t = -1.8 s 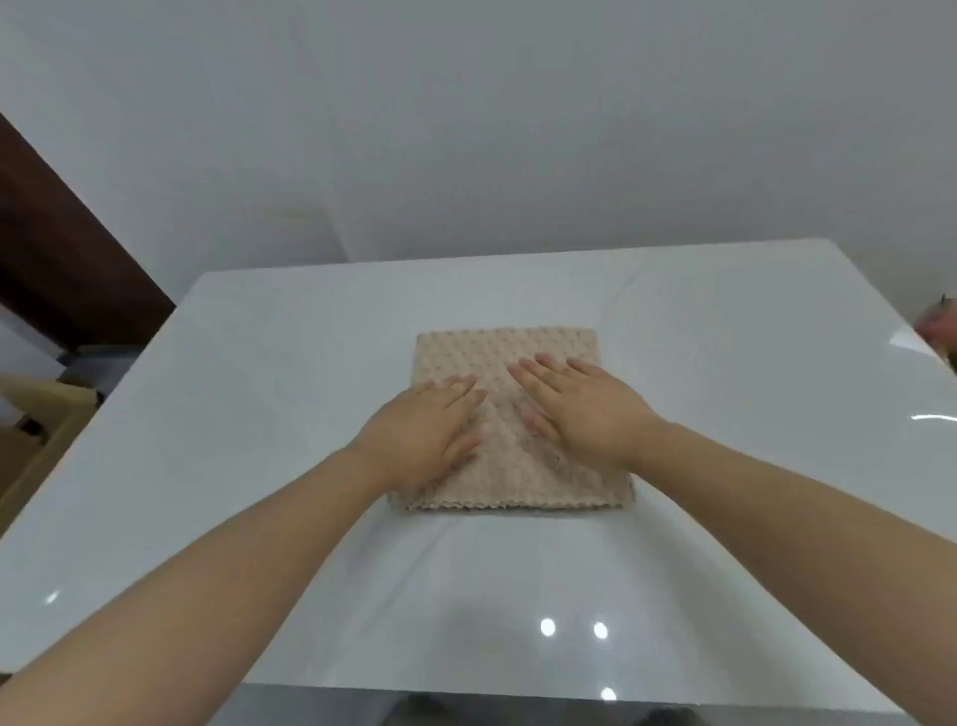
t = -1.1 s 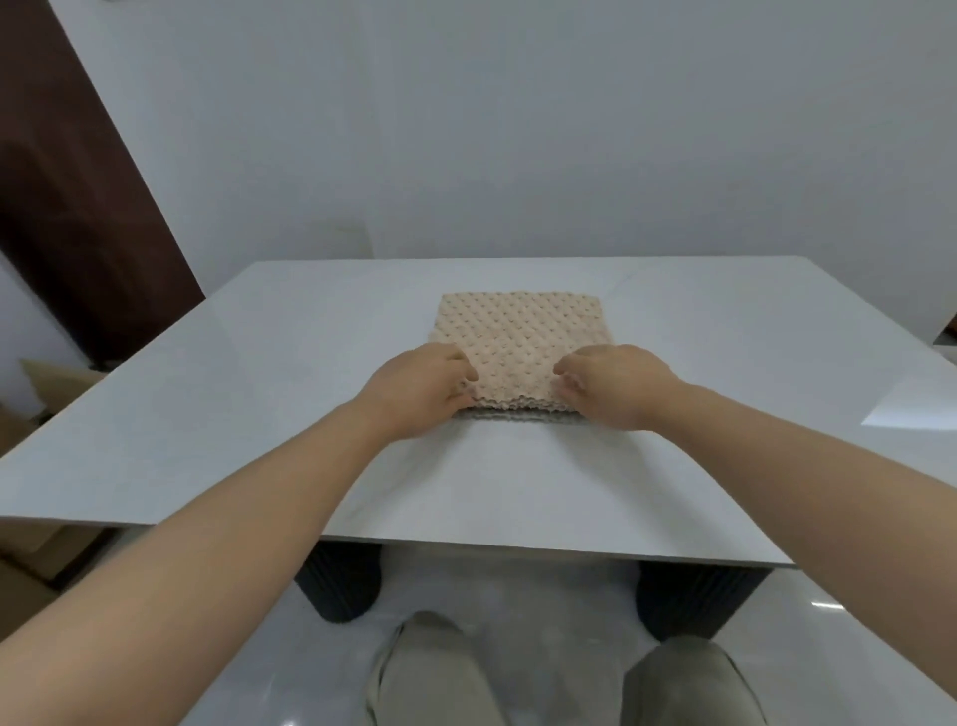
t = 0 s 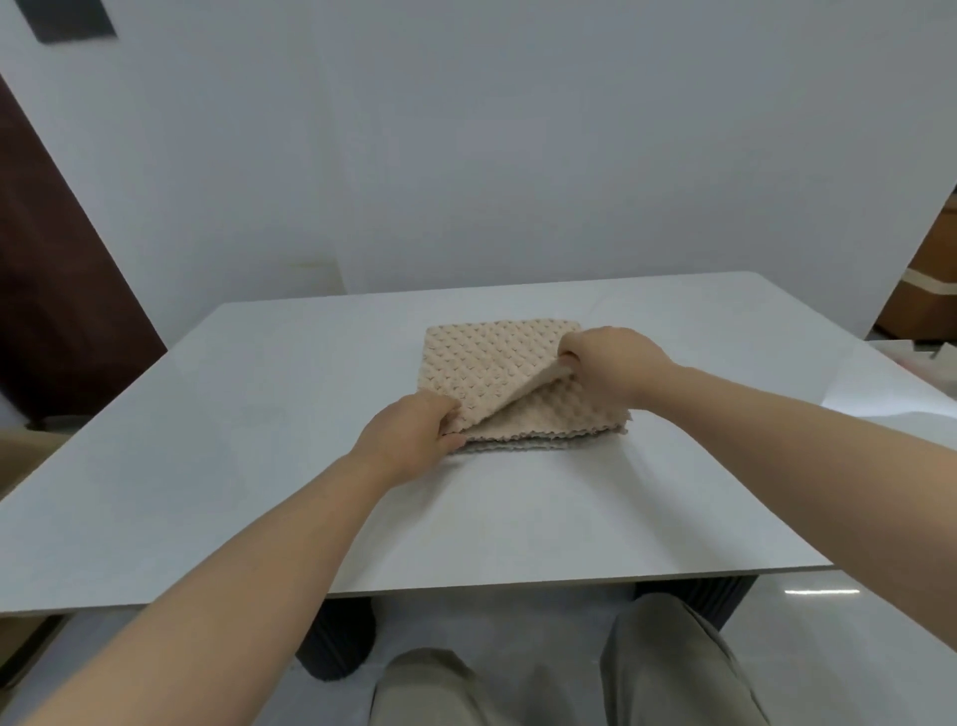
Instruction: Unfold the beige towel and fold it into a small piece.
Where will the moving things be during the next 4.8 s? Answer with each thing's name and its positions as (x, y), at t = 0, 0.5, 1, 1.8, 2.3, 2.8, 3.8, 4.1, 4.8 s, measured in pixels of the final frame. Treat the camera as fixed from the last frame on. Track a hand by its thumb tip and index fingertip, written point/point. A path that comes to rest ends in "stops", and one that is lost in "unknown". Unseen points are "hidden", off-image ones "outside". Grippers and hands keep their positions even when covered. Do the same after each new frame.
beige textured towel: (498, 364) (514, 353) (530, 435) (528, 495) (519, 486) (520, 486) (521, 463) (518, 445) (523, 438)
left hand: (462, 435)/(453, 419) (441, 368)/(446, 381) (479, 471)/(466, 461) (454, 492)/(451, 487) (434, 475)/(420, 457) (426, 470)/(424, 462) (396, 444)/(403, 428) (378, 436)/(387, 421) (391, 417)/(384, 428)
right hand: (578, 357)/(571, 362) (535, 316)/(532, 309) (576, 480)/(587, 466) (604, 448)/(591, 454) (599, 443)/(598, 430) (606, 447)/(594, 431) (596, 412)/(613, 421) (602, 412)/(618, 404) (603, 391)/(611, 397)

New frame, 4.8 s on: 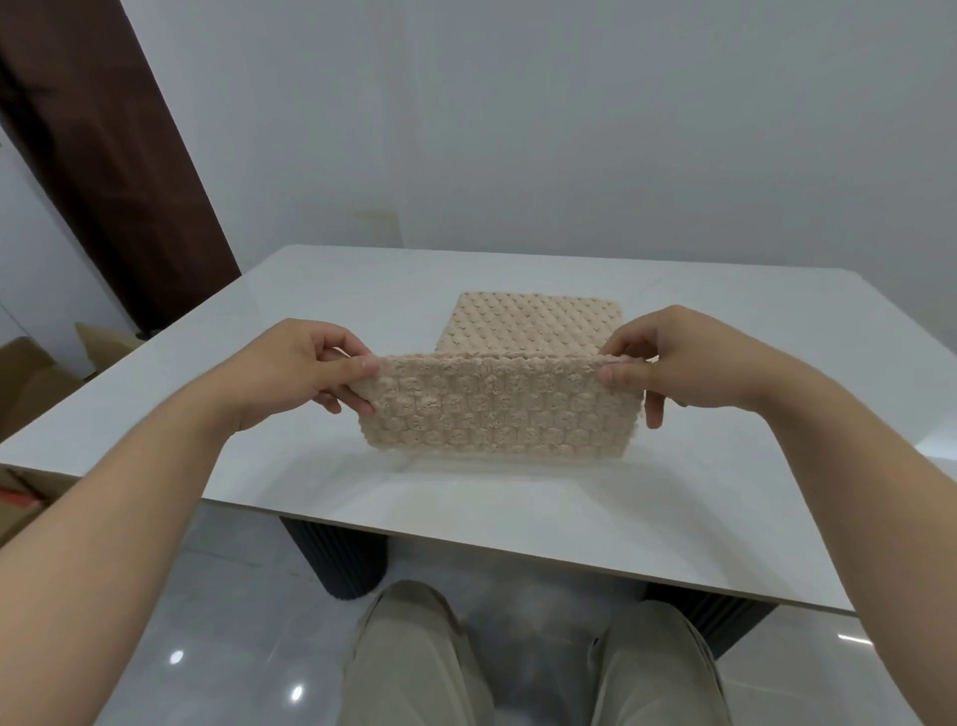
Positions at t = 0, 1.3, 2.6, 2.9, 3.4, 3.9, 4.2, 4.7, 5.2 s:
beige textured towel: (499, 406) (804, 464) (782, 474) (780, 480) (779, 474) (810, 478) (811, 476) (831, 494) (839, 502)
left hand: (377, 364)/(372, 374) (689, 478)/(692, 466) (758, 456)/(741, 416) (730, 447)/(689, 403) (759, 458)/(741, 417) (800, 483)/(756, 411) (811, 513)/(780, 432) (853, 561)/(792, 463) (861, 565)/(807, 463)
right hand: (596, 372)/(604, 380) (953, 548)/(944, 537) (821, 459)/(827, 429) (867, 457)/(886, 437) (822, 463)/(823, 430) (930, 460)/(949, 466) (928, 460)/(952, 504) (929, 423)/outside (915, 435)/outside

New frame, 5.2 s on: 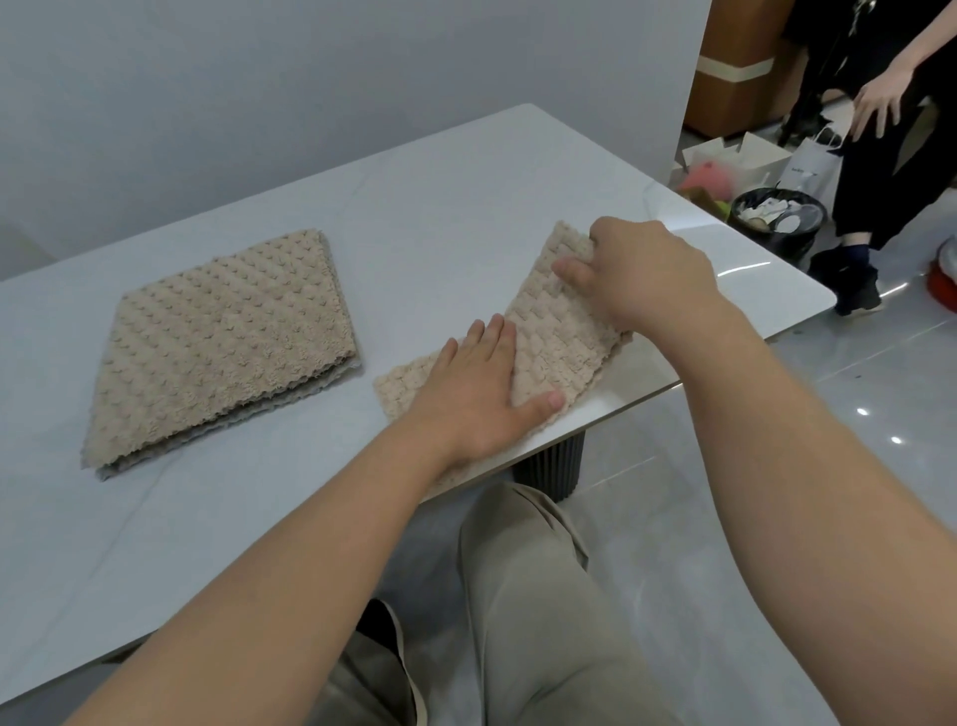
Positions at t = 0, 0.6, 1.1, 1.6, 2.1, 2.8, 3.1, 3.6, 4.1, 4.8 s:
beige textured towel: (535, 341) (474, 389) (460, 378) (456, 384) (460, 383) (444, 390) (360, 335) (200, 411) (181, 430) (242, 395)
left hand: (562, 389)/(508, 316) (438, 279)/(443, 288) (402, 343)/(401, 345) (387, 355)/(383, 355) (392, 358)/(389, 363) (388, 335)/(380, 334) (301, 278)/(275, 238) (139, 285)/(72, 275) (98, 334)/(45, 360) (196, 391)/(163, 293)
right hand: (558, 252)/(600, 260) (510, 344)/(496, 286) (465, 441)/(444, 433) (450, 455)/(427, 453) (455, 461)/(436, 460) (465, 333)/(455, 282) (398, 314)/(427, 294) (238, 376)/(334, 392) (185, 361)/(289, 397) (286, 284)/(297, 264)

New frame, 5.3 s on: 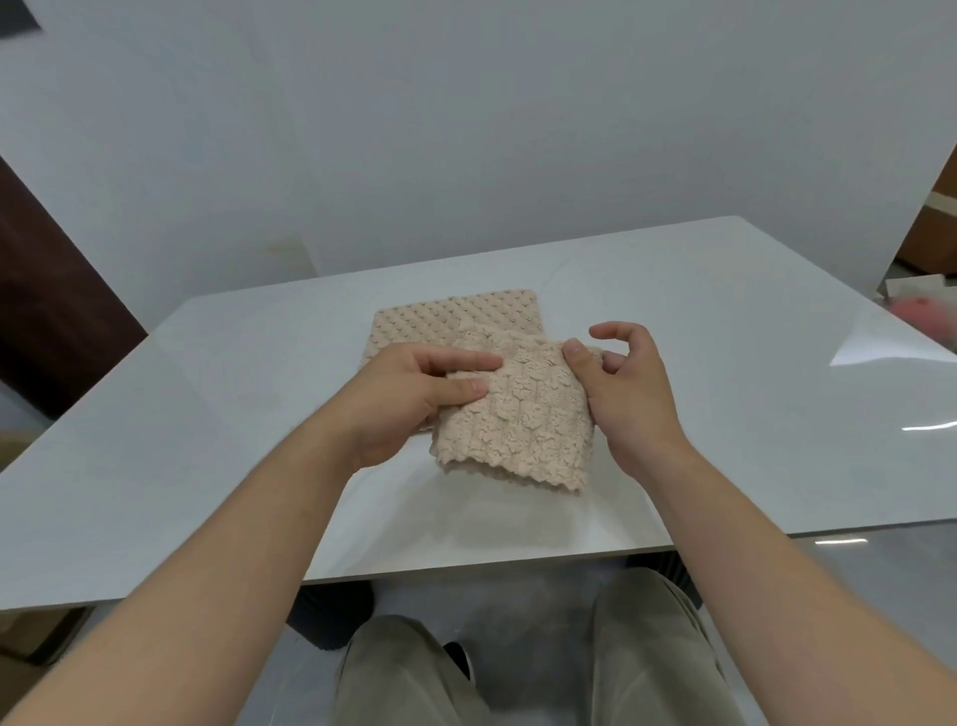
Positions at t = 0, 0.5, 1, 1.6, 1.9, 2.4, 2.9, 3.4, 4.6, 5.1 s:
beige textured towel: (519, 409) (513, 358) (511, 360) (517, 356) (537, 357) (539, 376) (561, 394) (610, 360) (614, 259) (606, 266)
left hand: (485, 392)/(503, 366) (480, 318)/(481, 321) (477, 338)/(477, 330) (498, 329)/(498, 298) (522, 337)/(522, 301) (507, 353)/(515, 324) (505, 339)/(522, 356) (559, 306)/(558, 322) (600, 259)/(589, 239) (577, 252)/(571, 236)
right hand: (570, 336)/(590, 330) (570, 363)/(579, 346) (564, 387)/(578, 359) (584, 396)/(565, 382) (580, 343)/(548, 381) (587, 337)/(578, 372) (611, 332)/(594, 377) (666, 307)/(661, 339) (640, 242)/(636, 237) (626, 240)/(621, 247)

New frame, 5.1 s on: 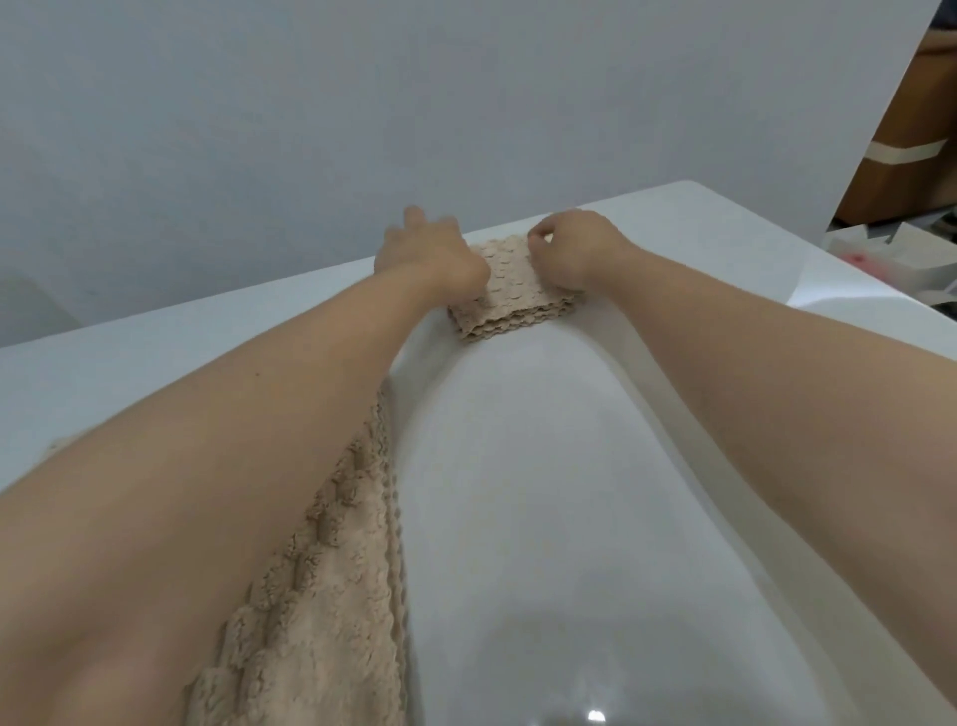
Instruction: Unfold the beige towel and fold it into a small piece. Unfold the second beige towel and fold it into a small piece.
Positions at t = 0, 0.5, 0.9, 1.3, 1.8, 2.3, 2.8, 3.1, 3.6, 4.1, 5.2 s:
beige textured towel: (321, 599) (321, 599) (321, 599) (321, 599) (285, 502) (283, 500) (255, 521) (256, 521) (284, 524) (279, 537) (272, 512)
left hand: (458, 267)/(448, 236) (493, 274)/(468, 251) (471, 254)/(452, 248) (326, 369)/(339, 333) (2, 631)/(30, 565) outside outside outside outside outside outside
right hand: (538, 238)/(532, 247) (514, 264)/(519, 243) (511, 239)/(511, 228) (426, 332)/(422, 317) (327, 501)/(320, 489) (335, 499)/(359, 471) (267, 541)/(241, 531) (252, 528)/(222, 525) (343, 548)/(264, 554) (262, 550)/(331, 491) (353, 545)/(336, 507)

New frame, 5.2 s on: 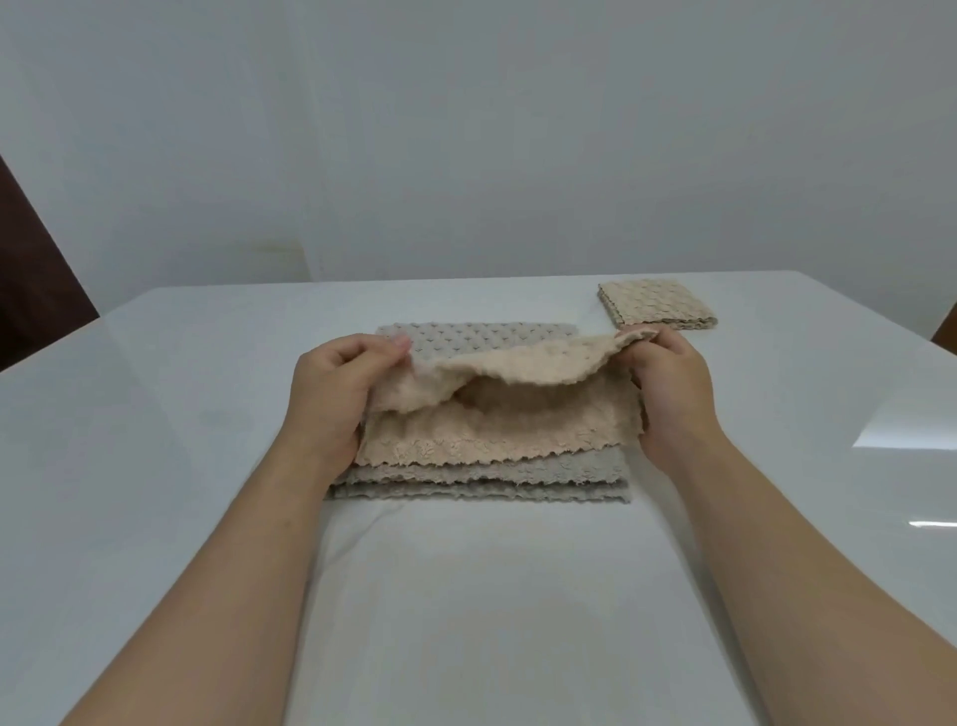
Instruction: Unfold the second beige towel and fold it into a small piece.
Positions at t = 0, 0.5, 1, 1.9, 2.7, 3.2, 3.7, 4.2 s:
beige textured towel: (501, 392) (493, 401) (503, 405) (501, 371) stops
left hand: (408, 345)/(407, 356) (395, 378)/(380, 362) (390, 381)/(367, 368) (381, 349)/(394, 313) (391, 339)/(389, 328) (393, 336)/(386, 347) (390, 350)/(392, 323) (395, 343)/(392, 342)
right hand: (617, 364)/(616, 342) (633, 345)/(620, 373) (623, 355)/(613, 374) (626, 357)/(609, 328) (602, 360)/(600, 345) (600, 352)/(599, 331) (615, 349)/(610, 329) (625, 350)/(616, 329)

